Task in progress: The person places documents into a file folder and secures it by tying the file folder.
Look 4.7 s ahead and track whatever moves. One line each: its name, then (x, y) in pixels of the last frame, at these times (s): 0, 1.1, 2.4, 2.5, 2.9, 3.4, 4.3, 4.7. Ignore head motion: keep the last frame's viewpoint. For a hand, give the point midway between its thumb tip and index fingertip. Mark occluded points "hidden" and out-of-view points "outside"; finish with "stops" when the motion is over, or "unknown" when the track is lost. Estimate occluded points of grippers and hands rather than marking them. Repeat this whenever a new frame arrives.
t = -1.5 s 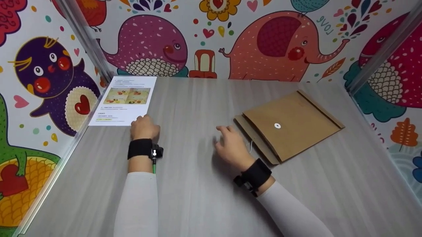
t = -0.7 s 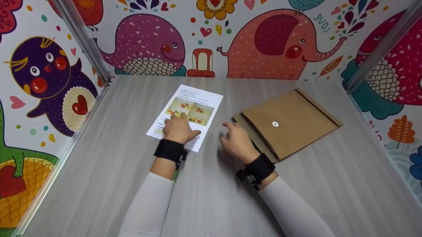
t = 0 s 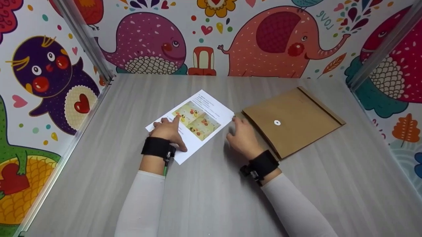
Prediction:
printed white paper sheet: (191, 124) (195, 133) (207, 142) (209, 151) (209, 160) (206, 123) (216, 121) (218, 121)
left hand: (182, 136) (183, 146) (189, 117) (188, 117) (188, 128) (171, 113) (181, 114) (185, 120)
right hand: (231, 130) (222, 130) (221, 133) (219, 139) (217, 146) (238, 123) (249, 120) (252, 120)

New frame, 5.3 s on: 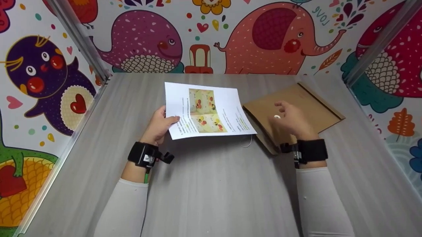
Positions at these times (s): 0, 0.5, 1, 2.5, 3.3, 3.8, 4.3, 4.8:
printed white paper sheet: (206, 112) (215, 115) (221, 120) (229, 123) (233, 120) (231, 123) (235, 125) (235, 130)
brown string-tie file folder: (291, 117) (292, 116) (295, 114) (281, 116) (280, 114) (282, 113) (279, 114) (268, 117)
left hand: (177, 113) (185, 115) (190, 120) (207, 125) (206, 124) (204, 124) (210, 127) (214, 132)
right hand: (271, 115) (272, 131) (277, 121) (261, 118) (264, 118) (269, 116) (265, 118) (252, 124)

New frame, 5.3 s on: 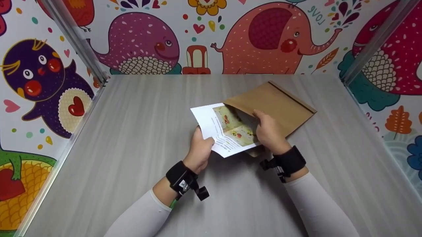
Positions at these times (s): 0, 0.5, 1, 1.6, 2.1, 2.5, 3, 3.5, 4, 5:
printed white paper sheet: (233, 128) (234, 128) (228, 132) (230, 142) (230, 142) (228, 147) (227, 146) (235, 138) (243, 130) hidden
brown string-tie file folder: (269, 113) (269, 115) (264, 119) (268, 121) (260, 119) (257, 121) (255, 119) (261, 115) (272, 113) (256, 121)
left hand: (212, 135) (213, 135) (213, 136) (220, 146) (223, 143) (225, 147) (225, 148) (230, 137) (238, 133) (235, 134)
right hand: (258, 120) (253, 121) (246, 126) (250, 130) (243, 125) (242, 130) (241, 127) (254, 118) (264, 114) (246, 121)

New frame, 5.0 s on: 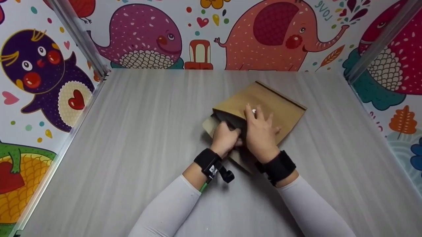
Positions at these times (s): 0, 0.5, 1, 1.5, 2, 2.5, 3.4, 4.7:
brown string-tie file folder: (259, 118) (277, 117) (270, 119) (269, 119) (271, 123) (277, 132) (278, 139) (283, 139)
left hand: (237, 131) (227, 124) (216, 122) (215, 123) (214, 123) (217, 124) (222, 123) (242, 152)
right hand: (249, 118) (261, 118) (245, 129) (244, 140) (241, 142) (236, 143) (234, 143) (243, 138)

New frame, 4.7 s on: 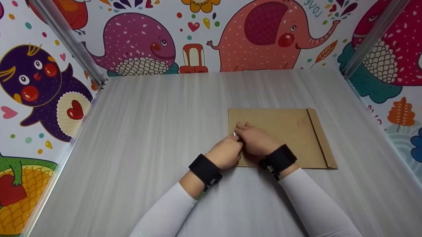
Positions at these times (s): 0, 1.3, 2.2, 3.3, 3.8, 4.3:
left hand: (239, 153) (254, 182) (246, 180) (242, 172) (240, 168) (241, 166)
right hand: (239, 138) (232, 149) (241, 141) (266, 119) (268, 112) (288, 136)

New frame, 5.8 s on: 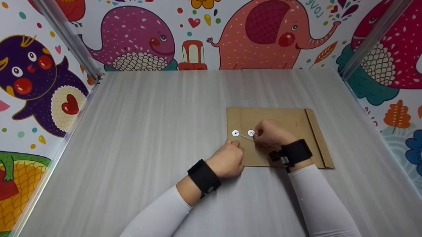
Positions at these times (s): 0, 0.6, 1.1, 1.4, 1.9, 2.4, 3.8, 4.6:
brown string-tie file folder: (278, 137) (280, 138) (282, 141) (288, 147) (293, 150) (292, 149) (291, 150) (287, 153)
left hand: (239, 165) (240, 164) (240, 165) (244, 169) (246, 172) (246, 174) (238, 140) (235, 140)
right hand: (259, 143) (267, 142) (275, 135) (281, 129) (264, 124) (245, 131) (252, 132) (248, 135)

